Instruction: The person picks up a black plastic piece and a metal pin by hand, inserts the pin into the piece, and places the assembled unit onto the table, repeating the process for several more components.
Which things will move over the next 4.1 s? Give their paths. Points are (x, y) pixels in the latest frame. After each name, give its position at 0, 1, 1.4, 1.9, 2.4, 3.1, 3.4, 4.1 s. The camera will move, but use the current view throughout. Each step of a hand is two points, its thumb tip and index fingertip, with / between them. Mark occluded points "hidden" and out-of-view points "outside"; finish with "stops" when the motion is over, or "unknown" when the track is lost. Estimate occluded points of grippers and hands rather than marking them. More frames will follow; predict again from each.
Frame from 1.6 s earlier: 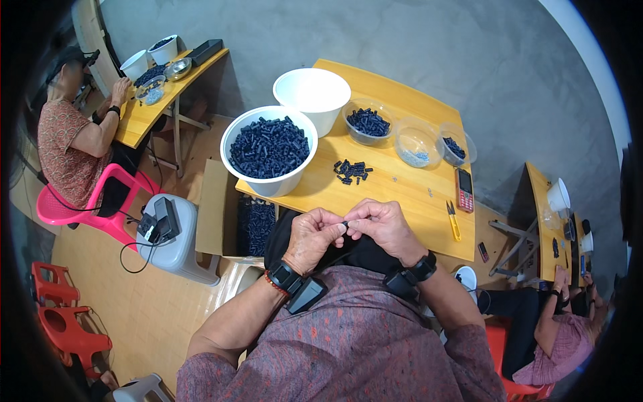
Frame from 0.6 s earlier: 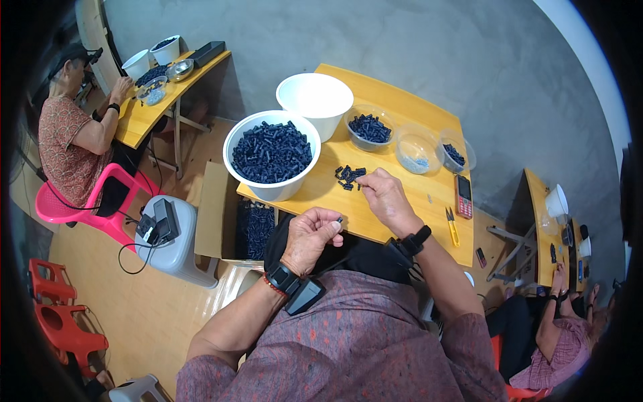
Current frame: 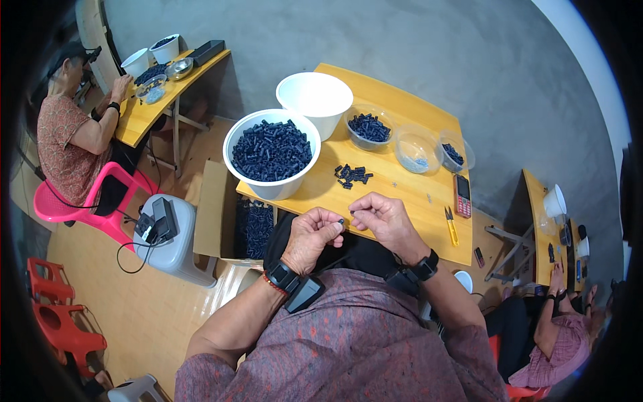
left hand: (339, 224)/(339, 221) (342, 226)/(342, 223) (342, 227)/(342, 224) (342, 227)/(341, 225) (338, 226)/(341, 226) (333, 225)/(336, 227) (327, 222)/(329, 227) (244, 206)/(254, 207)
right hand: (357, 212)/(354, 212) (352, 219)/(349, 216) (354, 221)/(350, 217) (349, 224)/(342, 221) (346, 233)/(343, 212) (339, 236)/(343, 227) (339, 228)/(341, 217) (358, 183)/(357, 181)

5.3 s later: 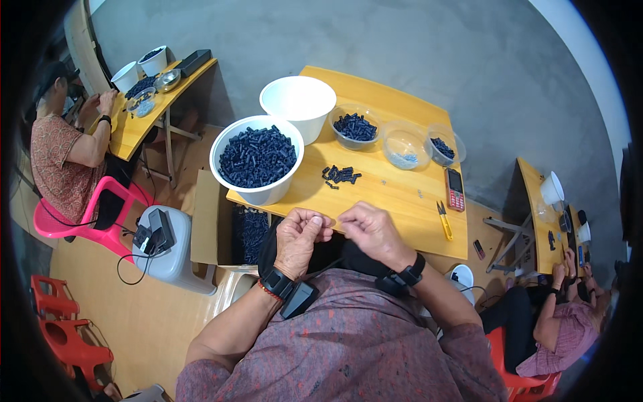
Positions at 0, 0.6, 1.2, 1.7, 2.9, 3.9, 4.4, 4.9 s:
black plastic sleeve piece: (323, 218) (322, 217) (323, 217) (319, 217) (338, 230) (323, 220) (329, 221) (333, 224)
black plastic insert piece: hidden hidden hidden hidden hidden (336, 185) (339, 214) (337, 220)
small metal pin: hidden hidden hidden (387, 188) (337, 228) (328, 220) (333, 220) hidden
left hand: (321, 217)/(321, 218) (317, 218)/(320, 216) (319, 218)/(321, 216) (321, 219)/(321, 216) (337, 231)/(337, 230) (322, 220)/(322, 220) (326, 223)/(326, 222) (330, 227)/(331, 225)
right hand: (347, 224)/(344, 221) (390, 187)/(389, 186) (394, 190)/(392, 187) (394, 190)/(392, 188) (344, 229)/(341, 227) (342, 187)/(341, 182) (348, 212)/(346, 213) (344, 218)/(338, 216)

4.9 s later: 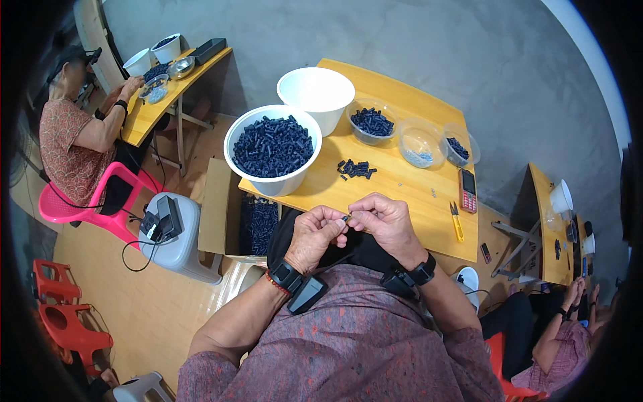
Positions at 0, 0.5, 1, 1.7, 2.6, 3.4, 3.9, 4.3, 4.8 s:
black plastic sleeve piece: (346, 219) (345, 219) (348, 225) (345, 222) (282, 207) hidden hidden hidden hidden
black plastic sleeve piece: hidden hidden hidden hidden hidden (372, 171) (357, 214) (349, 228) (344, 220)
left hand: (342, 221)/(343, 219) (344, 221)/(344, 221) (346, 226)/(346, 224) (337, 224)/(342, 228) (270, 204)/(280, 209) (274, 209)/(280, 217) (342, 222)/(343, 223) (346, 228)/(344, 224) (339, 221)/(341, 219)
right hand: (357, 214)/(352, 211) (355, 212)/(351, 210) (353, 223)/(347, 220) (346, 228)/(346, 217) (383, 201)/(382, 192) (375, 189)/(376, 188) (363, 216)/(364, 210) (356, 227)/(354, 221) (406, 185)/(403, 181)

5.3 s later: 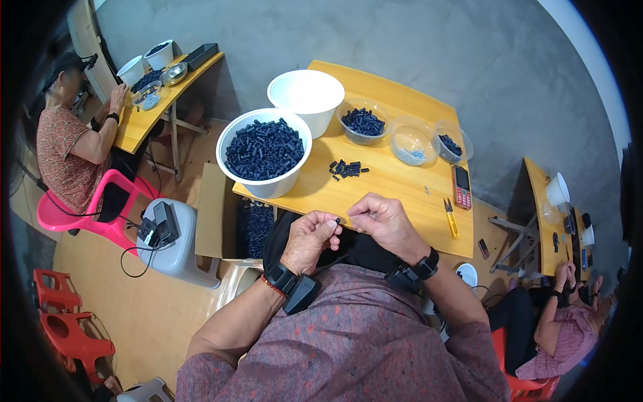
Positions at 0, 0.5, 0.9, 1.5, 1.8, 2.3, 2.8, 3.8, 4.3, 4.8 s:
right hand: (354, 218)/(352, 217) (346, 220)/(340, 214) (346, 219)/(339, 213) (344, 224)/(344, 226) (348, 211)/(345, 209) (344, 181)/(344, 179) (355, 213)/(351, 211) (353, 217)/(345, 216) (354, 217)/(344, 216) (345, 217)/(341, 212)

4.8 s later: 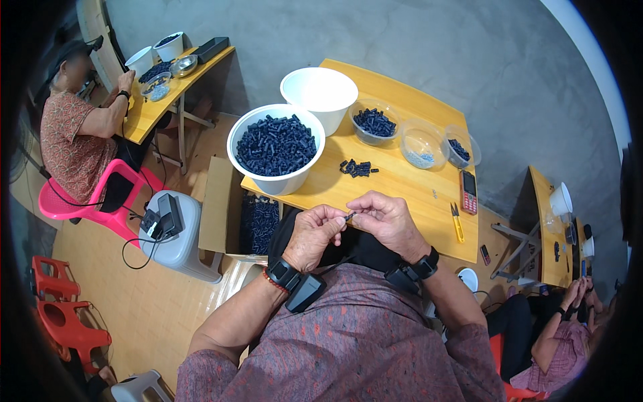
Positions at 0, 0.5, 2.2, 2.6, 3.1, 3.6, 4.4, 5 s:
black plastic sleeve piece: (347, 218) (345, 221) (339, 215) (339, 219) (345, 216) (342, 217) (317, 208) hidden
left hand: (343, 219)/(344, 218) (339, 220)/(342, 221) (333, 215)/(336, 220) (334, 218)/(337, 221) (338, 219)/(340, 222) (335, 218)/(339, 223) (311, 207)/(317, 215) (246, 204)/(256, 206)
right hand: (354, 218)/(350, 212) (353, 219)/(348, 213) (341, 226)/(344, 217) (340, 227)/(346, 223) (345, 225)/(348, 214) (342, 226)/(344, 218) (375, 203)/(371, 193) (415, 156)/(412, 141)

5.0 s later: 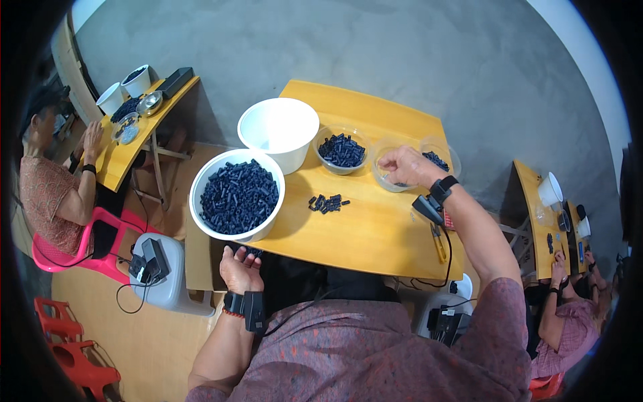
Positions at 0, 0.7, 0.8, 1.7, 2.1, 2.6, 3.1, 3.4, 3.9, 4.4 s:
bunch of small metal pins: hidden hidden hidden (383, 181) (373, 214) stops
left hand: (223, 246)/(234, 247) (235, 250)/(244, 247) (235, 251)/(243, 247) (238, 250)/(248, 249) (240, 251)/(247, 251) (241, 250)/(248, 249) stops
right hand: (389, 178)/(385, 161) (385, 184)/(382, 181) (385, 183)/(382, 180) (385, 185)/(384, 182) (373, 220)/(372, 217) (381, 218)/(372, 209) (386, 214)/(372, 205) (386, 211)/(373, 202) (390, 209)/(378, 193) (392, 207)/(383, 187)

